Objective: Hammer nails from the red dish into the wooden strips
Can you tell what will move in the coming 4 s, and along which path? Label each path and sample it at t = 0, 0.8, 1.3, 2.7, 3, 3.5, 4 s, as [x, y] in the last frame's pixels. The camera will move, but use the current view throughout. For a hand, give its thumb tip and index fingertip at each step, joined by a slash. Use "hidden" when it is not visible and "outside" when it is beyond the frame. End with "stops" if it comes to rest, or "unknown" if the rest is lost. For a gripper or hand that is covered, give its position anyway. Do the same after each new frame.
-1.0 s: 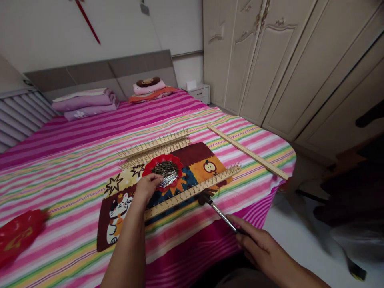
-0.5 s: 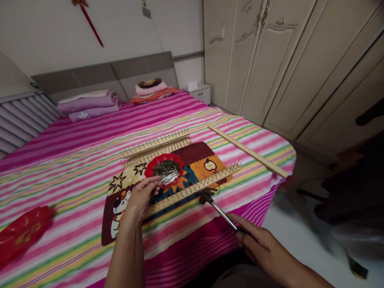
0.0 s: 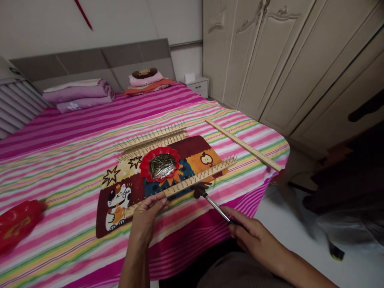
claw hammer with steel shaft: [217, 208] [217, 208] [219, 209] [219, 209] [201, 201] [184, 201] [217, 199]
left hand: [166, 199]/[163, 196] [164, 204]/[161, 202] [175, 221]/[176, 220] [168, 194]/[168, 194] [169, 194]/[170, 193] [169, 196]/[171, 196] [161, 189]/[161, 187]
right hand: [227, 225]/[217, 207] [227, 226]/[216, 208] [227, 227]/[217, 208] [227, 224]/[216, 207] [214, 215]/[200, 200] [198, 212]/[182, 198] [227, 212]/[216, 199]

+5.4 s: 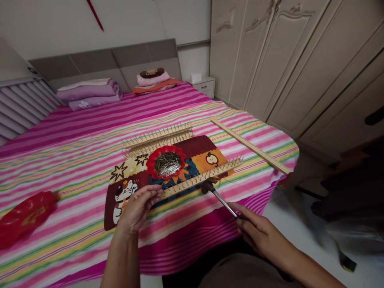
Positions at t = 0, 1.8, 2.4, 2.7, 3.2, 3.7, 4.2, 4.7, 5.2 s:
claw hammer with steel shaft: [224, 203] [223, 208] [199, 200] [187, 195] [207, 205] [226, 205] [224, 206] [221, 214] [223, 215]
small steel nail: hidden hidden hidden hidden hidden hidden [165, 171] [160, 199] [160, 195]
left hand: [158, 190]/[158, 187] [167, 193]/[167, 193] [170, 195]/[171, 194] [170, 196]/[171, 195] [169, 196]/[168, 194] [171, 170]/[172, 171] [167, 171]/[164, 172] [158, 202]/[156, 197] [159, 195]/[159, 193]
right hand: [233, 218]/[224, 204] [231, 224]/[222, 207] [212, 214]/[196, 200] [199, 208]/[185, 193] [221, 221]/[206, 204] [237, 220]/[225, 206] [235, 223]/[223, 207] [232, 231]/[220, 214] [236, 234]/[222, 216]

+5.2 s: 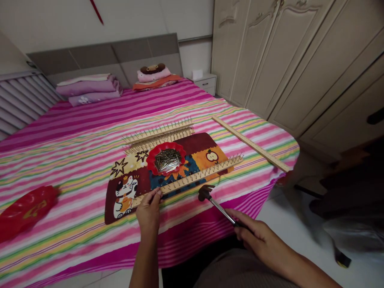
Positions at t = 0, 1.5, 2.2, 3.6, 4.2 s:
claw hammer with steel shaft: [222, 210] [178, 201] [227, 195] [221, 200] [221, 202]
small steel nail: hidden hidden hidden [150, 196] [156, 191]
left hand: [159, 191]/[159, 188] [164, 194]/[165, 192] [167, 168]/[169, 168] [150, 196]/[147, 195] [155, 191]/[154, 191]
right hand: [234, 229]/[221, 212] [193, 211]/[176, 198] [235, 208]/[226, 195] [229, 215]/[219, 201] [228, 218]/[219, 202]

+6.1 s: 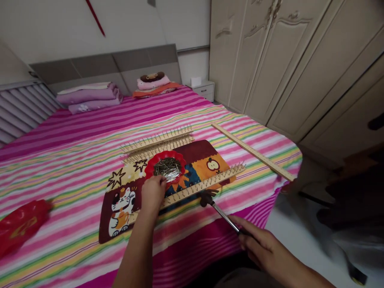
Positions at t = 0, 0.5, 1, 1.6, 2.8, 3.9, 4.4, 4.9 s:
claw hammer with steel shaft: [224, 216] [224, 215] [223, 220] [221, 224] [176, 218] [224, 215] [225, 215] [223, 219]
small steel nail: hidden hidden [161, 176] [141, 212] [152, 209] hidden hidden hidden
left hand: [163, 181]/[165, 181] [169, 177]/[170, 180] [163, 176]/[161, 178] [141, 212]/[138, 211] [152, 211]/[152, 209] [161, 185]/[162, 183] [165, 179]/[167, 181] [145, 197]/[145, 193]
right hand: [235, 235]/[224, 217] [235, 234]/[224, 217] [234, 240]/[222, 220] [231, 246]/[220, 224] [191, 232]/[174, 216] [233, 234]/[223, 216] [234, 233]/[224, 217] [232, 240]/[222, 220]

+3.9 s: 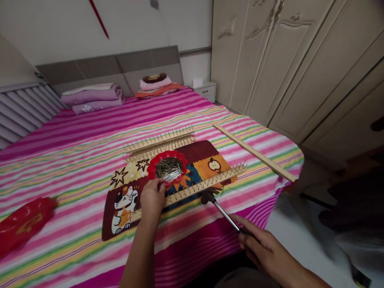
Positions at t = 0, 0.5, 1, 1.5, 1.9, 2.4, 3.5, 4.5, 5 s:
claw hammer with steel shaft: [225, 214] [226, 214] [224, 218] [221, 224] [222, 224] [221, 224] [165, 218] [223, 217] [223, 218]
small steel nail: hidden hidden [147, 193] [143, 217] [142, 211] [145, 209] [148, 210] hidden hidden
left hand: [163, 184]/[164, 183] [167, 179]/[169, 180] [148, 196]/[148, 191] [143, 220]/[140, 216] [140, 212]/[138, 210] [143, 210]/[141, 209] [149, 214]/[152, 213] [165, 180]/[169, 180] [165, 178]/[166, 180]
right hand: [234, 233]/[224, 215] [235, 232]/[225, 216] [234, 239]/[223, 219] [232, 247]/[221, 223] [232, 247]/[222, 224] [231, 245]/[220, 225] [180, 230]/[160, 216] [234, 236]/[223, 219] [234, 237]/[223, 220]

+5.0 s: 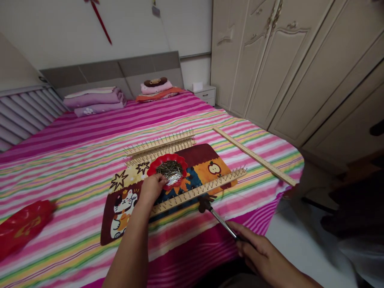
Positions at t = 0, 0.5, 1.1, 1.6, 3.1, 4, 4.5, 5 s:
claw hammer with steel shaft: [223, 222] [222, 229] [220, 232] [218, 232] [211, 222] [222, 220] [216, 229] [215, 230]
small steel nail: [165, 177] [157, 186] [141, 216] [143, 215] hidden hidden hidden hidden
small steel nail: hidden hidden hidden hidden hidden [151, 175] [134, 217] [136, 217]
left hand: [165, 181]/[166, 183] [157, 185]/[155, 185] [140, 217]/[138, 217] [141, 216]/[141, 216] [145, 205]/[146, 203] [150, 178]/[149, 177] [133, 216]/[132, 216] [134, 217]/[132, 217]
right hand: [234, 242]/[223, 224] [233, 250]/[221, 227] [230, 255]/[219, 231] [228, 255]/[217, 230] [221, 240]/[210, 224] [232, 238]/[222, 222] [226, 249]/[216, 227] [224, 250]/[214, 228]

